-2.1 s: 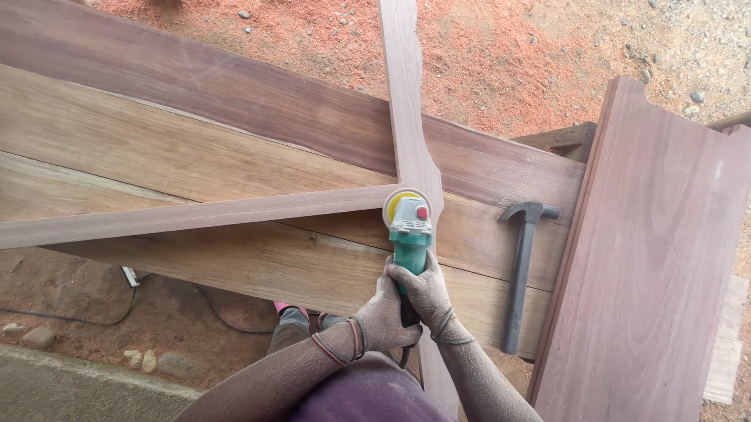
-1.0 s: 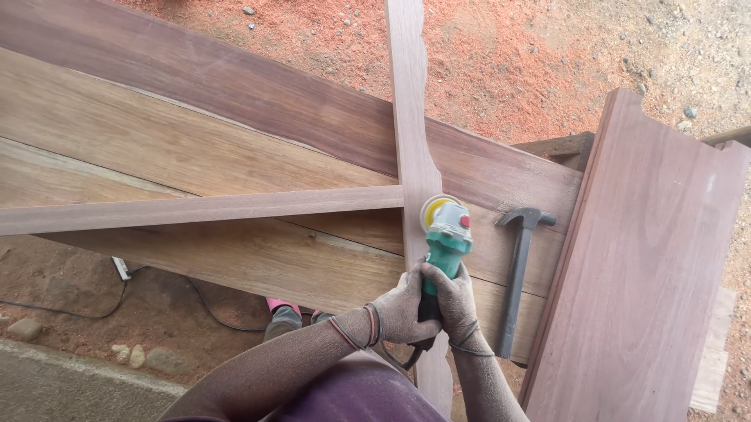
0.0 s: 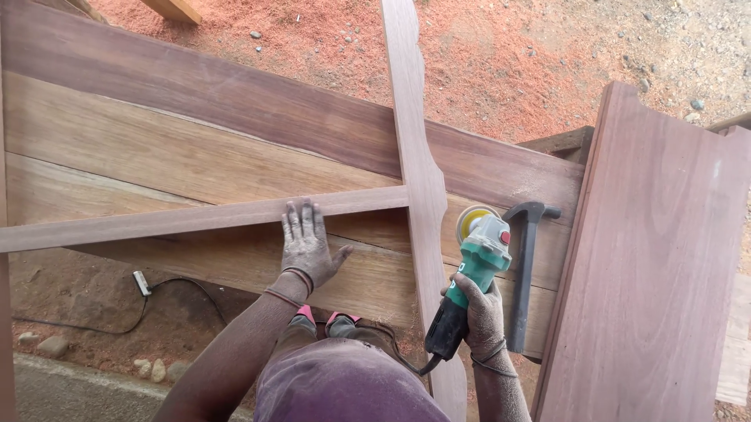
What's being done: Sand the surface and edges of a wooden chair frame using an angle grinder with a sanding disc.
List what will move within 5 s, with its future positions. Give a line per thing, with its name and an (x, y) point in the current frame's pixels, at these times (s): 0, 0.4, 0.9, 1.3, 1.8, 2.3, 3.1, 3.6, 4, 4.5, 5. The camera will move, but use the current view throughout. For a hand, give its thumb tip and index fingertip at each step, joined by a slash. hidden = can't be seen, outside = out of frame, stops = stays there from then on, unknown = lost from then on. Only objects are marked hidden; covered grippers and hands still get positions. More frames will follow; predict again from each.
green angle grinder with sanding disc: (474, 277) (492, 291) (487, 287) (470, 289) (404, 239) (377, 222) (370, 223) (368, 237) (364, 240) (358, 198) (360, 212)
left hand: (352, 243)/(320, 200) (442, 233)/(421, 185) (419, 235)/(408, 188) (407, 256)/(402, 211) (371, 300)/(387, 225) (338, 270)/(362, 208) (328, 271)/(354, 224) (320, 282)/(354, 223) (313, 283)/(351, 225) (319, 241)/(354, 185) (317, 255)/(348, 207)
right hand: (459, 276)/(460, 273) (477, 290)/(478, 287) (471, 290)/(473, 287) (452, 289)/(457, 284) (387, 238)/(400, 233) (358, 216)/(377, 216) (351, 215)/(371, 217) (350, 230)/(367, 232) (345, 232)/(363, 234) (341, 193)/(362, 197) (342, 206)/(362, 210)

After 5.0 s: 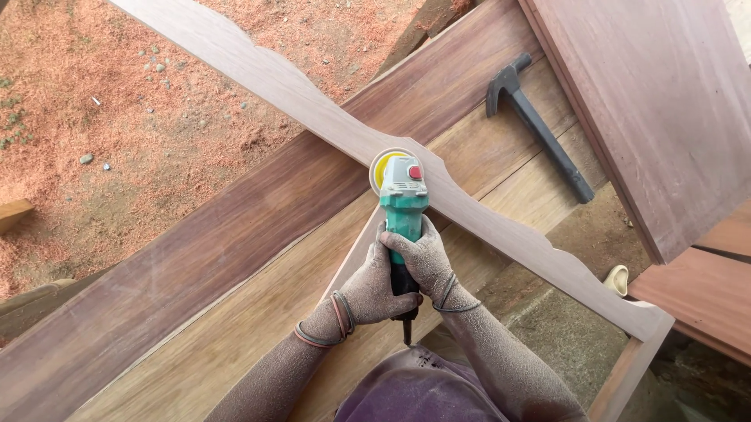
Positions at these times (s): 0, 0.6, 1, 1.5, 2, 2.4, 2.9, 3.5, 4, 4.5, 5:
green angle grinder with sanding disc: (404, 223) (425, 239) (451, 256) (574, 277) (644, 279) (662, 279) (672, 276) (672, 283) (675, 301) (647, 334) (612, 369)
left hand: (418, 299)/(386, 228) (438, 317)/(398, 238) (460, 334)/(422, 253) (528, 371)/(518, 293) (585, 347)/(583, 305) (585, 337)/(588, 310) (523, 332)/(513, 296) (405, 368)/(386, 341) (403, 360)/(389, 324) (363, 320)/(355, 288) (321, 301)/(306, 254)
right hand: (385, 235)/(397, 216) (407, 252)/(417, 232) (434, 267)/(442, 248) (569, 279)/(552, 269) (643, 268)/(618, 256) (659, 273)/(629, 260) (676, 281)/(642, 267) (706, 297)/(649, 260) (709, 319)/(656, 286) (683, 344)/(632, 313) (617, 380)/(599, 343)

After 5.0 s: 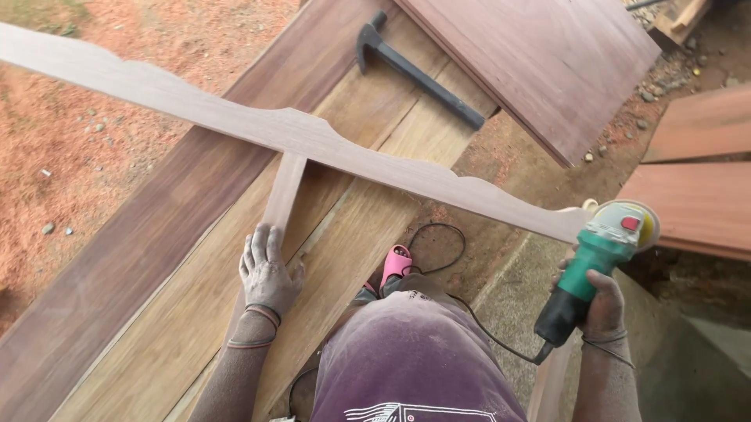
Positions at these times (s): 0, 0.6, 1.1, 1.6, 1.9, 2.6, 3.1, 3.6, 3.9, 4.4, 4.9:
green angle grinder with sanding disc: (590, 267) (488, 280) (472, 279) (458, 287) (450, 274) (471, 190) (491, 185) (514, 166) (472, 136) (433, 98) (463, 82)
left hand: (300, 267)/(275, 228) (433, 294)/(417, 249) (492, 304)/(477, 261) (478, 276)/(469, 265) (445, 260)/(435, 260) (450, 196)/(453, 197) (485, 197)/(481, 195) (431, 274)/(423, 275) (393, 292)/(384, 290) (374, 351)/(354, 345) (359, 378)/(342, 383)
right hand: (592, 275)/(576, 248) (474, 308)/(500, 258) (484, 306)/(484, 258) (487, 310)/(479, 270) (492, 291)/(487, 259) (512, 170)/(510, 160) (522, 195)/(508, 176) (532, 181)/(530, 149) (488, 151)/(496, 120) (444, 119)/(456, 85) (461, 112)/(479, 81)

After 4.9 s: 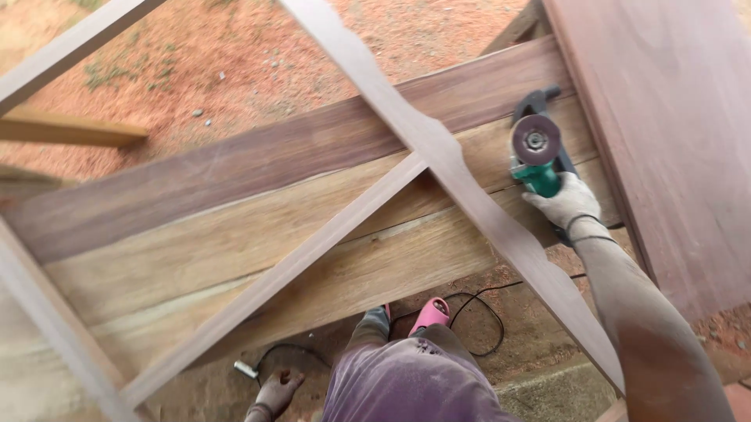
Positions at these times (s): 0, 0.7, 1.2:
green angle grinder with sanding disc: (541, 176) (562, 173) (562, 173)
wooden chair frame: (282, 273) (302, 232) (313, 243)
left hand: (306, 375)/(289, 370) outside outside
right hand: (523, 198)/(554, 181) (547, 304)/(584, 278) (563, 294)/(584, 272)

